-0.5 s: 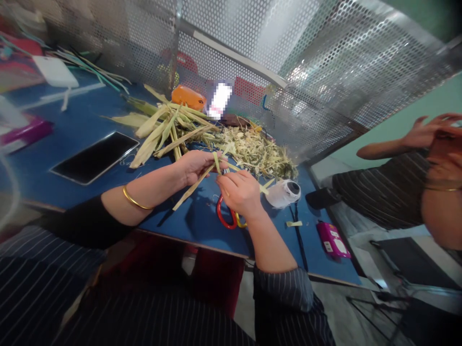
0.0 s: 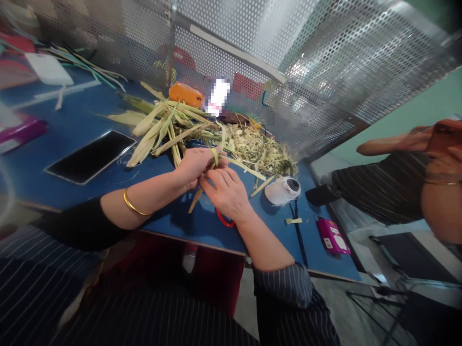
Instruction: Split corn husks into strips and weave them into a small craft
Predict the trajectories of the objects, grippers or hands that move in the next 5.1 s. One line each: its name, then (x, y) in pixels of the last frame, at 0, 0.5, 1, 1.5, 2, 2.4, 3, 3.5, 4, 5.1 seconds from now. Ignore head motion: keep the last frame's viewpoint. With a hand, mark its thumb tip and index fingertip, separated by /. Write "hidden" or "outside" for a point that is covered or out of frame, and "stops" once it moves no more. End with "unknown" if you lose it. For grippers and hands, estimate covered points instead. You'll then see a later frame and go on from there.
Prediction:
woven corn husk strips: (215, 158) (229, 167) (228, 164) (228, 162) (221, 160) (232, 168) (226, 155) (222, 156) (224, 159) (225, 161)
left hand: (222, 148)/(226, 155) (238, 163)/(235, 174) (227, 164)/(228, 170) (232, 163)/(227, 168) (227, 157)/(222, 154) (233, 173)/(235, 172) (230, 157)/(227, 160) (230, 156)/(226, 156) (229, 159)/(222, 156) (227, 161)/(221, 156)
right hand: (208, 185)/(199, 180) (238, 161)/(237, 168) (236, 160)/(236, 166) (237, 158)/(234, 167) (219, 178)/(209, 177) (240, 160)/(239, 167) (237, 162)/(240, 159) (219, 170)/(220, 178) (261, 156)/(254, 160) (234, 173)/(234, 181)

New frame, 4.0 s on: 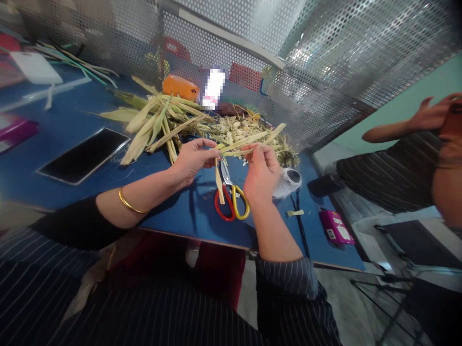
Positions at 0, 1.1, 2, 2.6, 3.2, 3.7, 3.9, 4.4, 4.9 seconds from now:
woven corn husk strips: (219, 152) (221, 155) (223, 157) (225, 166) (229, 185) (230, 186) (228, 181) (219, 163) (210, 148)
left hand: (224, 152)/(218, 149) (223, 155)/(217, 150) (226, 164)/(221, 153) (225, 173)/(226, 152) (227, 190)/(228, 194) (231, 192)/(225, 195) (231, 186)/(226, 191) (228, 164)/(220, 168) (218, 147)/(214, 148)
right hand: (258, 147)/(250, 151) (231, 166)/(230, 174) (227, 160)/(229, 171) (229, 159)/(231, 166) (255, 143)/(248, 155) (251, 146)/(244, 153) (254, 146)/(243, 145) (235, 156)/(232, 152) (221, 169)/(216, 166)

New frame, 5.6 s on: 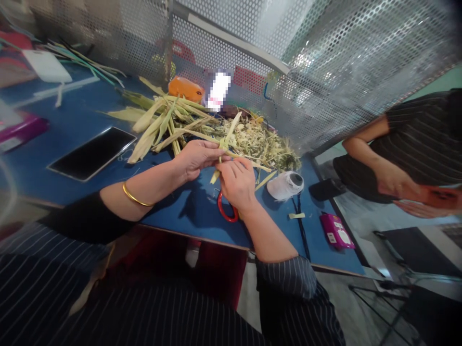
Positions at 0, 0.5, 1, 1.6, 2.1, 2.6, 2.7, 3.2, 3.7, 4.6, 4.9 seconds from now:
woven corn husk strips: (222, 152) (221, 150) (224, 153) (227, 166) (227, 165) (227, 166) (229, 169) (234, 178) (229, 163) (229, 171) (229, 151)
left hand: (227, 153)/(227, 153) (225, 149)/(224, 146) (228, 154)/(224, 156) (236, 170)/(229, 173) (234, 172)/(224, 175) (233, 164)/(217, 173) (235, 168)/(218, 175) (236, 180)/(222, 186) (239, 158)/(234, 171) (241, 170)/(229, 179) (234, 148)/(234, 153)
right hand: (221, 171)/(215, 170) (223, 169)/(221, 155) (226, 164)/(224, 172) (241, 152)/(236, 162) (249, 150)/(243, 159) (250, 150)/(240, 163) (240, 155)/(238, 156) (239, 153)/(242, 165) (257, 146)/(243, 156) (244, 156)/(243, 149) (247, 155)/(244, 159)

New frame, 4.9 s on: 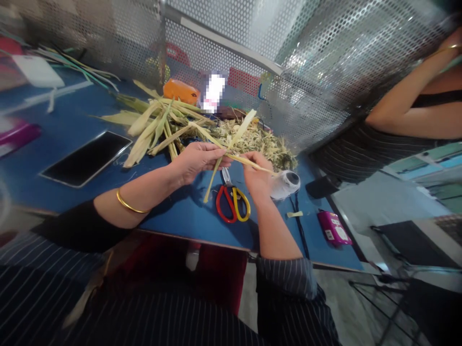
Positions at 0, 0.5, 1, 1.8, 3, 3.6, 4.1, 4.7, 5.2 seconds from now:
woven corn husk strips: (224, 153) (224, 156) (225, 152) (224, 159) (232, 172) (227, 156) (226, 156) (226, 156) (222, 157)
left hand: (230, 149)/(230, 154) (231, 156)/(225, 150) (226, 144)/(227, 153) (231, 157)/(227, 162) (237, 172)/(234, 175) (231, 157)/(227, 153) (229, 157)/(226, 150) (230, 156)/(232, 156) (230, 153)/(228, 158)
right hand: (243, 156)/(240, 159) (217, 167)/(218, 178) (244, 152)/(240, 151) (265, 145)/(250, 162) (241, 153)/(238, 162) (217, 165)/(219, 177) (225, 162)/(225, 171) (233, 162)/(232, 169) (239, 156)/(233, 165)

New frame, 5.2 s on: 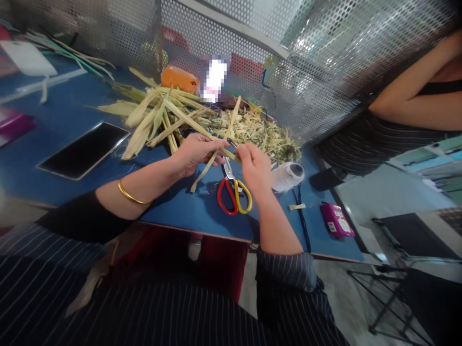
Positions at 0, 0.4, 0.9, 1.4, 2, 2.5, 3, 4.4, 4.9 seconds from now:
woven corn husk strips: (222, 148) (230, 164) (220, 148) (221, 143) (228, 176) (216, 152) hidden (218, 144) (230, 151)
left hand: (231, 143)/(229, 149) (237, 164)/(235, 170) (227, 143)/(227, 144) (225, 142)/(227, 143) (230, 184)/(228, 190) (222, 148)/(222, 156) unknown
right hand: (240, 146)/(235, 157) (237, 147)/(236, 155) (216, 160)/(224, 175) (235, 149)/(235, 152) (230, 151)/(229, 157) (221, 168)/(219, 169) (208, 175)/(210, 169) (232, 154)/(227, 148) (241, 147)/(237, 152)

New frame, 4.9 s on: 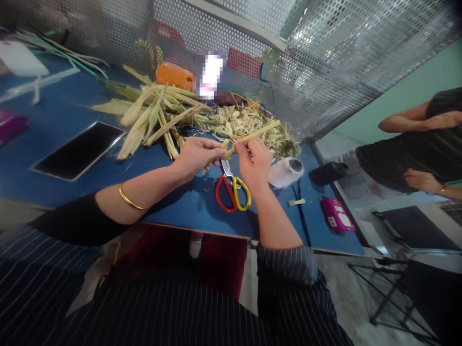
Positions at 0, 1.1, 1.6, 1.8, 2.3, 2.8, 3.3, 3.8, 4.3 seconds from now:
woven corn husk strips: (227, 148) (215, 146) (219, 141) (220, 140) (224, 150) (229, 158) (231, 173) (230, 175) (224, 152)
left hand: (228, 151)/(227, 154) (222, 141)/(219, 145) (224, 145)/(220, 143) (224, 146)/(218, 144) (225, 154)/(223, 152) (225, 165)/(227, 165) (224, 179)/(228, 184) (231, 181)/(222, 187) (233, 158)/(224, 166)
right hand: (238, 143)/(234, 149) (214, 158)/(213, 166) (242, 140)/(234, 146) (233, 149)/(232, 161) (229, 150)/(230, 159) (230, 153)/(231, 159) (245, 140)/(245, 150) (245, 137)/(243, 148) (229, 146)/(233, 158)

